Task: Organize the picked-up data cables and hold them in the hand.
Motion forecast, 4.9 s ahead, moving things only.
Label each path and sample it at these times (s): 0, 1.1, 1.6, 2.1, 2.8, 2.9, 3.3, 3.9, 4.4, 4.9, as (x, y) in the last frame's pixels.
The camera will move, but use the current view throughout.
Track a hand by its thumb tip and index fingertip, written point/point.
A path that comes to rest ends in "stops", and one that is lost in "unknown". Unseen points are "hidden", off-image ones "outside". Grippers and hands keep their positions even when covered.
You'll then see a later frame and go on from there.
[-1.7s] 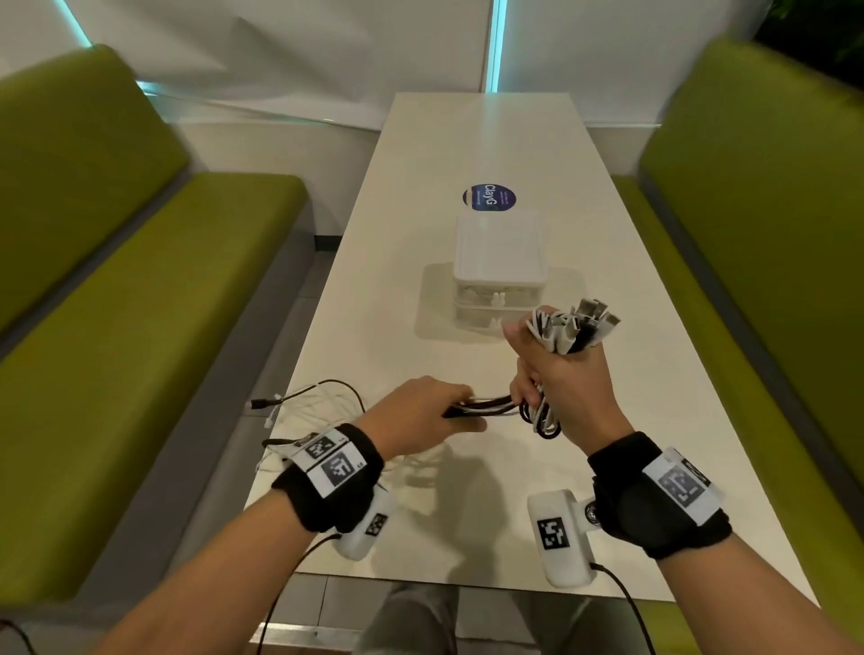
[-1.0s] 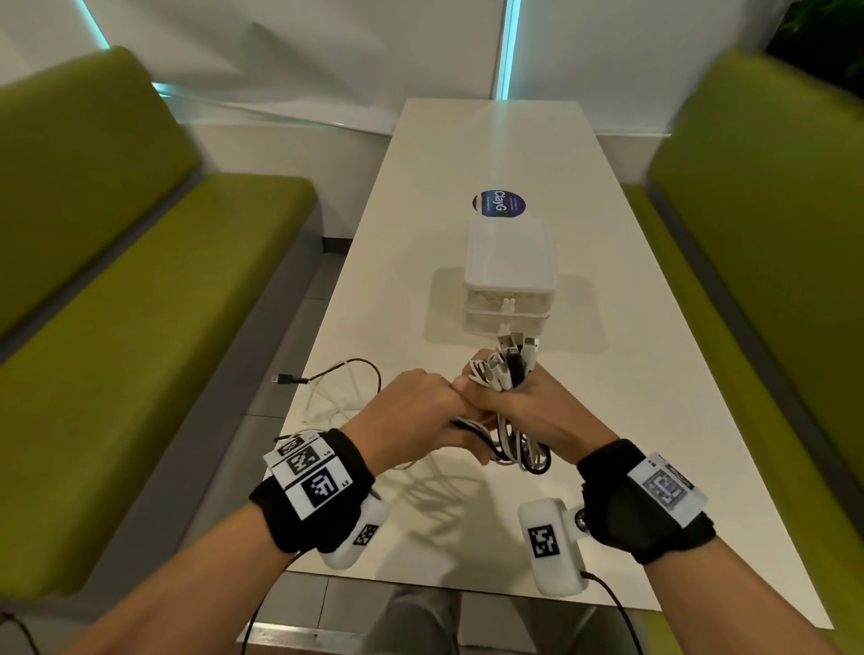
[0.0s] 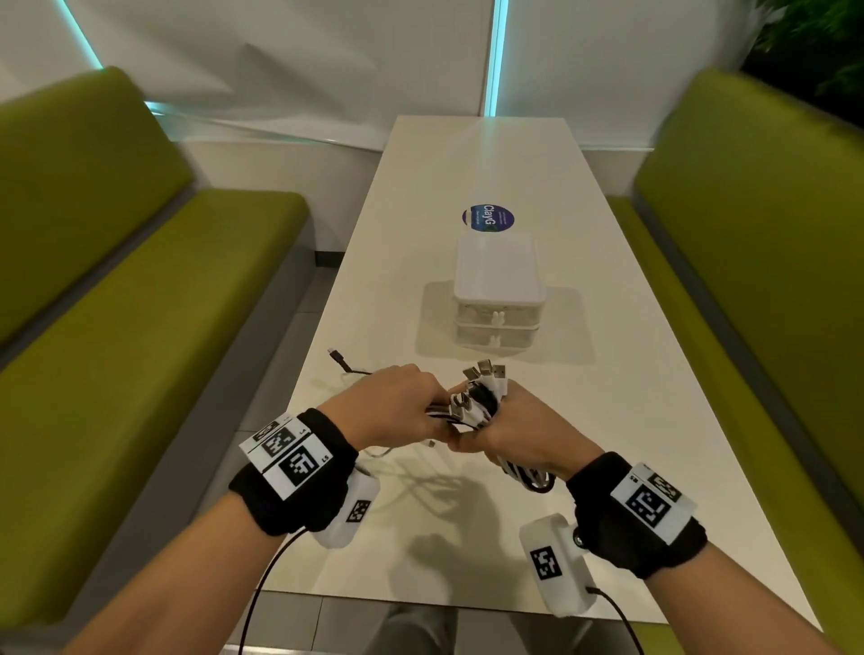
bundle of black and white data cables: (494, 419) (512, 413) (509, 417) (499, 421) (494, 407) (503, 400) (502, 407) (498, 406) (498, 410) (509, 399)
left hand: (457, 430)/(427, 428) (439, 381)/(427, 425) (468, 382)/(460, 434) (487, 391)/(487, 446) (484, 382)/(507, 387) (510, 414)/(509, 412) (531, 486)/(512, 447) (495, 483)/(488, 467) (505, 505)/(494, 458) (457, 462)/(416, 465)
right hand: (453, 441)/(455, 423) (469, 393)/(484, 403) (470, 379)/(462, 390) (458, 387)/(445, 373) (469, 357)/(462, 382) (478, 353)/(482, 388) (472, 368)/(485, 393) (460, 369)/(479, 408) (463, 366)/(479, 386) (465, 366)/(482, 380)

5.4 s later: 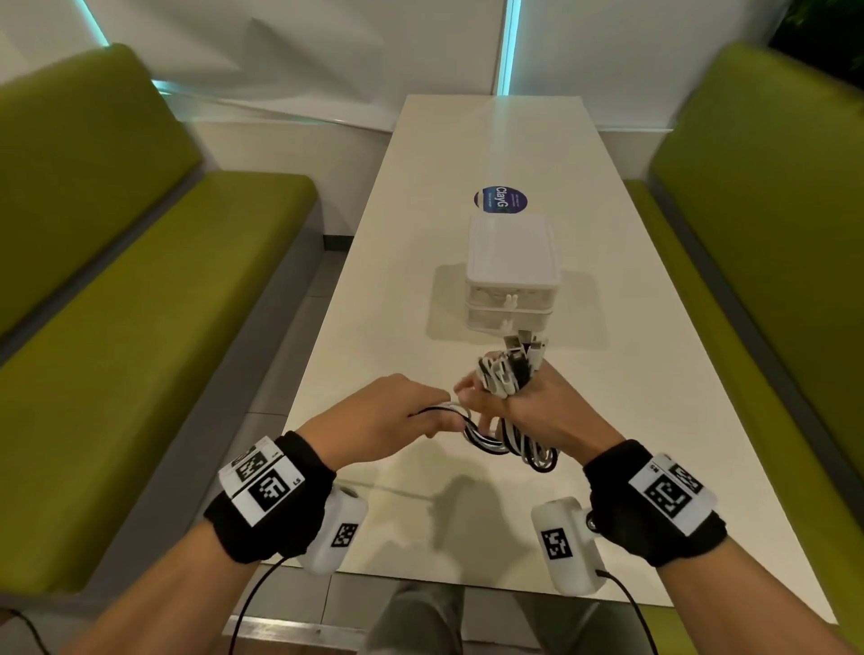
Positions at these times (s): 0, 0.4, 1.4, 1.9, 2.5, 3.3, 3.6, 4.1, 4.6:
bundle of black and white data cables: (516, 402) (501, 418) (516, 423) (503, 421) (504, 425) (510, 397) (506, 398) (531, 395) (481, 427)
left hand: (464, 415)/(430, 432) (463, 397)/(436, 416) (441, 388)/(443, 412) (461, 378)/(483, 415) (466, 403)/(466, 435) (475, 373)/(499, 420) (476, 386)/(470, 447) (426, 452)/(436, 469) (443, 413)/(435, 406)
right hand: (457, 395)/(466, 398) (454, 391)/(456, 417) (471, 398)/(495, 412) (470, 380)/(466, 392) (463, 390)/(456, 373) (477, 367)/(488, 368) (477, 378)/(481, 363) (504, 386)/(501, 370) (448, 428)/(446, 420)

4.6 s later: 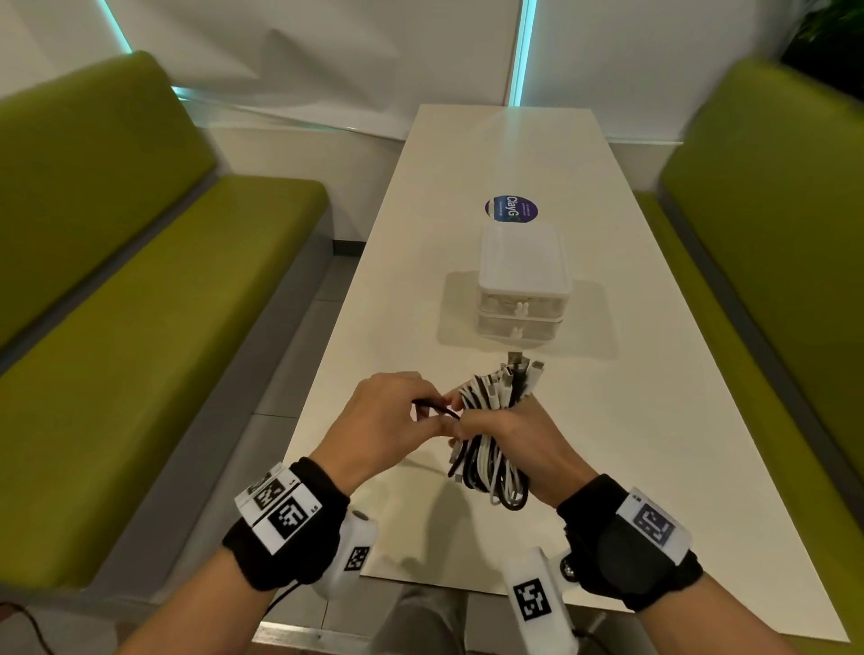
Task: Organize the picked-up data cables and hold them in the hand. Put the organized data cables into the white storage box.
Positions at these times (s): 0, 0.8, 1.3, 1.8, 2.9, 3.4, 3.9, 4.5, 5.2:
bundle of black and white data cables: (493, 432) (512, 436) (490, 451) (509, 442) (567, 350) (579, 447) (572, 549) (620, 573) (532, 479)
white storage box with clear drawers: (522, 281) (522, 281) (522, 281) (522, 281) (528, 275) (531, 350) (525, 435) (522, 425) (516, 398)
left hand: (456, 417)/(447, 410) (414, 405)/(431, 408) (430, 405)/(472, 336) (466, 420)/(476, 407) (509, 320)/(496, 295) (496, 409)/(482, 368) (484, 482)/(467, 423) (476, 495)/(457, 428) (471, 501)/(456, 409)
right hand: (461, 433)/(458, 425) (473, 435)/(461, 405) (458, 449)/(474, 446) (479, 429)/(486, 421) (547, 350)/(561, 342) (556, 448)/(575, 441) (546, 544)/(571, 540) (593, 582)/(622, 565) (515, 487)/(518, 485)

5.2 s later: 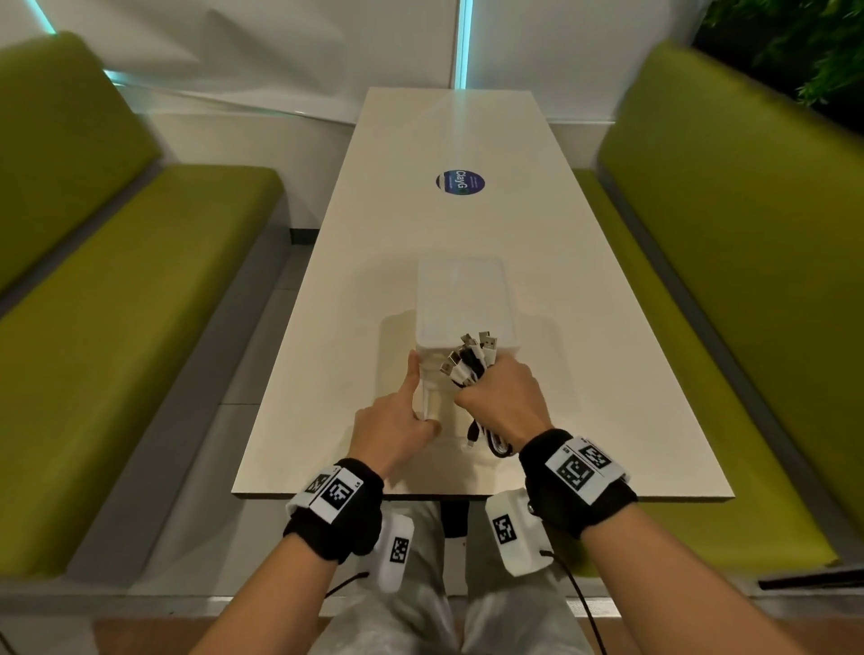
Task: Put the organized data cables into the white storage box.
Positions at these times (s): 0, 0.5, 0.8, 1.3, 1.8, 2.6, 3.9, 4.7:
bundle of black and white data cables: (481, 389) (458, 384) (456, 383) (452, 383) (440, 387) (449, 384) (462, 385) (457, 374)
white storage box with clear drawers: (464, 325) (456, 317) (454, 315) (454, 314) (452, 312) (457, 300) stops
left hand: (433, 423)/(415, 347) (432, 427)/(412, 340) (434, 434)/(412, 340) (431, 417)/(416, 350) (435, 417)/(416, 353) (458, 372)/(440, 407) (455, 360)/(433, 405) (448, 362)/(434, 418)
right hand: (468, 399)/(469, 395) (469, 394)/(471, 391) (471, 401)/(472, 398) (459, 398)/(460, 394) (444, 405)/(455, 398) (458, 392)/(478, 381) (449, 389)/(474, 374) (443, 379)/(472, 366)

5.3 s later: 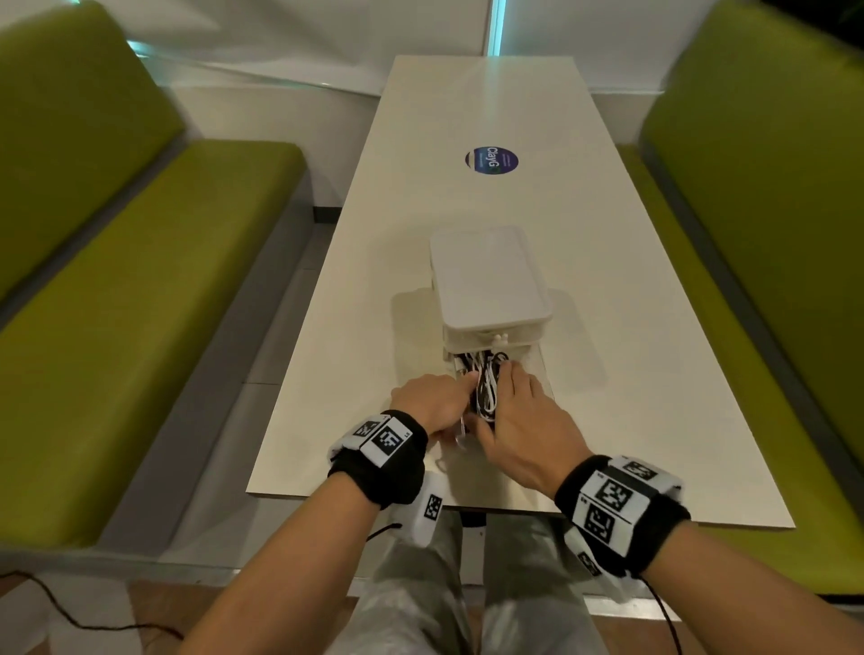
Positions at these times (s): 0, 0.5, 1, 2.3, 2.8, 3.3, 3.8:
bundle of black and white data cables: (486, 384) (499, 384) (487, 380) (490, 382) (491, 373) (487, 368) (482, 355)
left hand: (477, 371)/(456, 420) (478, 402)/(481, 378) (473, 406)/(478, 368) (491, 400)/(485, 306) (488, 390)/(484, 306) (491, 373)/(486, 302) (481, 376)/(486, 298)
right hand: (472, 412)/(506, 361) (494, 428)/(486, 371) (492, 419)/(496, 350) (497, 450)/(509, 369) (499, 426)/(503, 368) (504, 412)/(508, 365) (485, 396)/(483, 366)

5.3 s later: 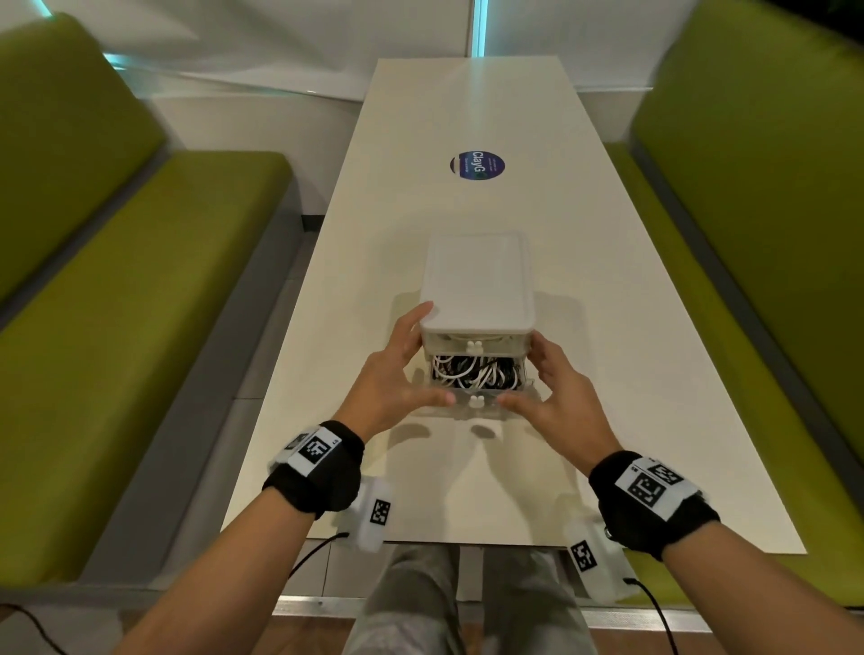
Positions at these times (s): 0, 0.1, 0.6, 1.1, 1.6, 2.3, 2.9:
left hand: (457, 398)/(429, 307) (457, 392)/(428, 303) (453, 368)/(430, 311) (453, 373)/(433, 318) (455, 373)/(434, 320) (445, 368)/(436, 323) (469, 371)/(434, 350)
right hand: (496, 395)/(526, 333) (482, 401)/(523, 332) (477, 374)/(527, 336) (478, 374)/(531, 339) (479, 378)/(489, 390) (499, 385)/(525, 402) (496, 369)/(532, 341)

